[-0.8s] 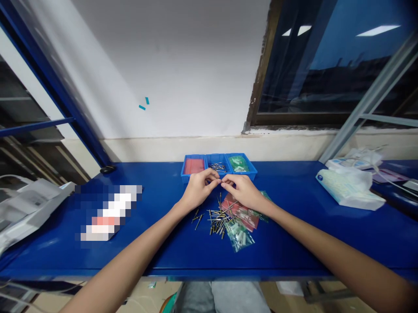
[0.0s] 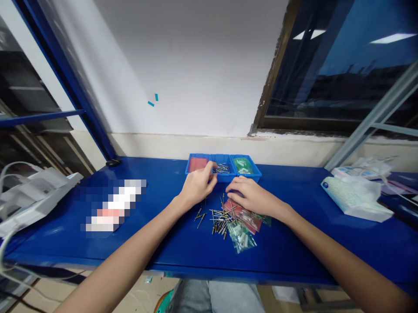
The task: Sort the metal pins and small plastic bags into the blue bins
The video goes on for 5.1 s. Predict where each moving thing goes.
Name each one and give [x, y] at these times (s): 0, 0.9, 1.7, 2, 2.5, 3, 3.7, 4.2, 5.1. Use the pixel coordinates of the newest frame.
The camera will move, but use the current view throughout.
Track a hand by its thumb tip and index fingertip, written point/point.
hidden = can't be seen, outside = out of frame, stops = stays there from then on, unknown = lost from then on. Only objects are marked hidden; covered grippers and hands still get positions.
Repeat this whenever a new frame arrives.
small metal pin: hidden [223, 200] [226, 183] [227, 181] [227, 179] [227, 181] [228, 180] [225, 180] [221, 163]
left hand: [215, 175]/[217, 169] [220, 197]/[226, 198] [222, 181]/[224, 181] [224, 181]/[228, 178] [224, 182]/[229, 178] [225, 183]/[228, 181] [226, 182]/[230, 181] [223, 182]/[228, 179] [213, 171]/[219, 164]
right hand: [230, 193]/[226, 195] [233, 192]/[232, 196] [230, 185]/[228, 190] [228, 183]/[227, 189] [230, 182]/[228, 184] [229, 184]/[229, 188] [230, 182]/[228, 185] [227, 183]/[228, 185] [230, 164]/[227, 166]

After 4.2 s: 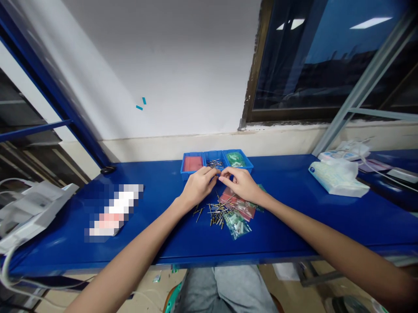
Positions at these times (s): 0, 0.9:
small metal pin: [219, 175] [214, 159]
left hand: [217, 177]/[221, 174] [207, 167]/[211, 161]
right hand: [221, 178]/[222, 180] [223, 160]/[220, 162]

